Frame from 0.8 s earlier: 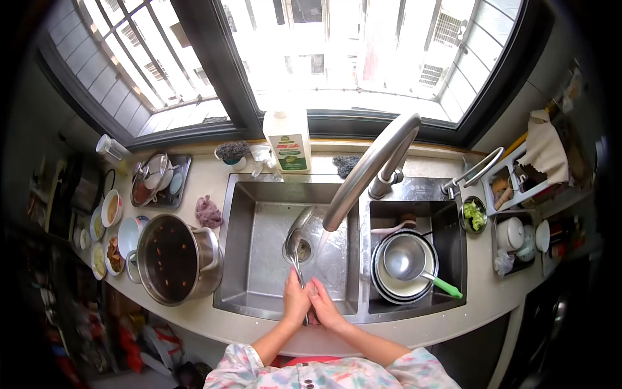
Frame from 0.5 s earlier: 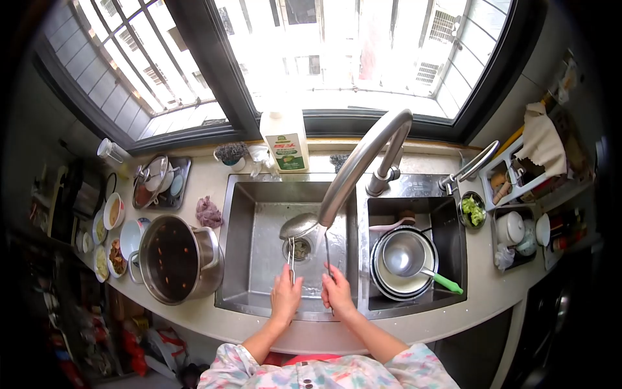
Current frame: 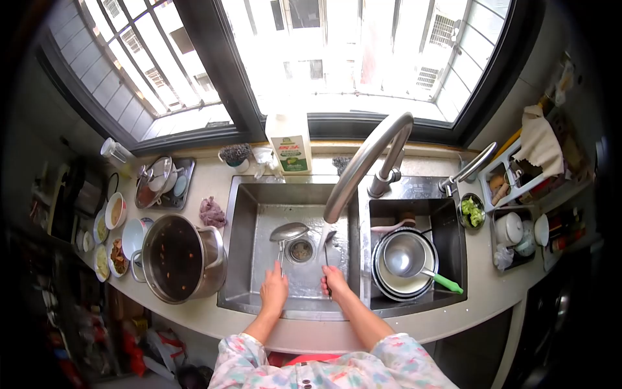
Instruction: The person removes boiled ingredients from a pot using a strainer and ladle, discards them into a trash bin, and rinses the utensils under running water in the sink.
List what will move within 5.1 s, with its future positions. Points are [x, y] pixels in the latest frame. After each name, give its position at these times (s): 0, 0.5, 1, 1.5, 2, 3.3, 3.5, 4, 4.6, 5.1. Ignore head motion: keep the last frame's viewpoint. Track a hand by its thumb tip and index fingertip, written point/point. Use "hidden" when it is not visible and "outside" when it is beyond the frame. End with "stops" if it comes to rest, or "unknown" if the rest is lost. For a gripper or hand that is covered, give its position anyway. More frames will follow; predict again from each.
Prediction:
mesh strainer with wooden handle: [286, 241] [300, 265] [300, 255] [291, 260] [311, 262] [280, 257] [288, 286] [274, 293] [364, 272] [384, 255]
steel ladle with black handle: [327, 257] [325, 263] [324, 259] [332, 247] [383, 226] [406, 150] [413, 159] [379, 256] [385, 301] [395, 282]
left hand: [284, 276]/[275, 260] [282, 292]/[290, 293] [296, 293]/[299, 287] [285, 312]/[279, 295] [291, 301]/[299, 298] [276, 324]/[265, 305] [273, 338]/[269, 320] [262, 337]/[256, 319] [373, 340]/[367, 321] [402, 319]/[388, 295]
right hand: [323, 267]/[322, 271] [320, 272]/[322, 262] [325, 273]/[326, 259] [328, 254]/[325, 236] [376, 236]/[376, 238] [394, 170]/[391, 155] [398, 175]/[397, 159] [365, 270]/[360, 263] [397, 288]/[383, 291] [433, 277]/[436, 272]

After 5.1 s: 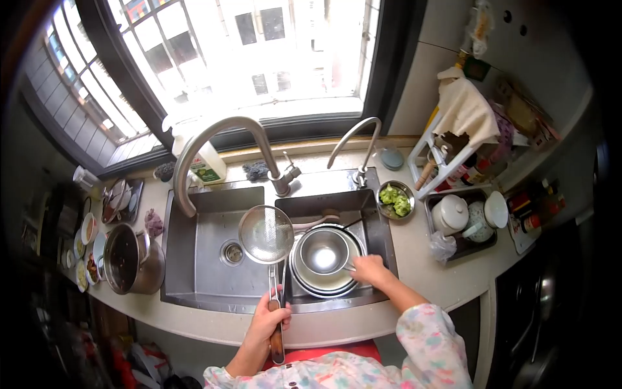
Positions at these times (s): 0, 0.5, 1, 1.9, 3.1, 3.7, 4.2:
mesh strainer with wooden handle: [267, 248] [227, 258] [219, 261] [193, 256] [128, 275] [93, 264] [102, 267]
steel ladle with black handle: [284, 274] [237, 282] [225, 283] [204, 286] [224, 278] [131, 274] [77, 254]
steel water scoop with green handle: [326, 252] [305, 253] [231, 236] [316, 260] stops
left hand: [291, 311]/[281, 288] [249, 301]/[239, 285] [234, 295]/[232, 284] [214, 319]/[207, 297] [149, 335]/[141, 311] [101, 304]/[96, 289] [106, 287]/[105, 282]
right hand: [352, 272]/[358, 267] [339, 297]/[336, 280] [277, 281]/[264, 263] [209, 289]/[202, 297] [246, 293]/[231, 289] [135, 287]/[132, 272] [89, 266]/[74, 258]

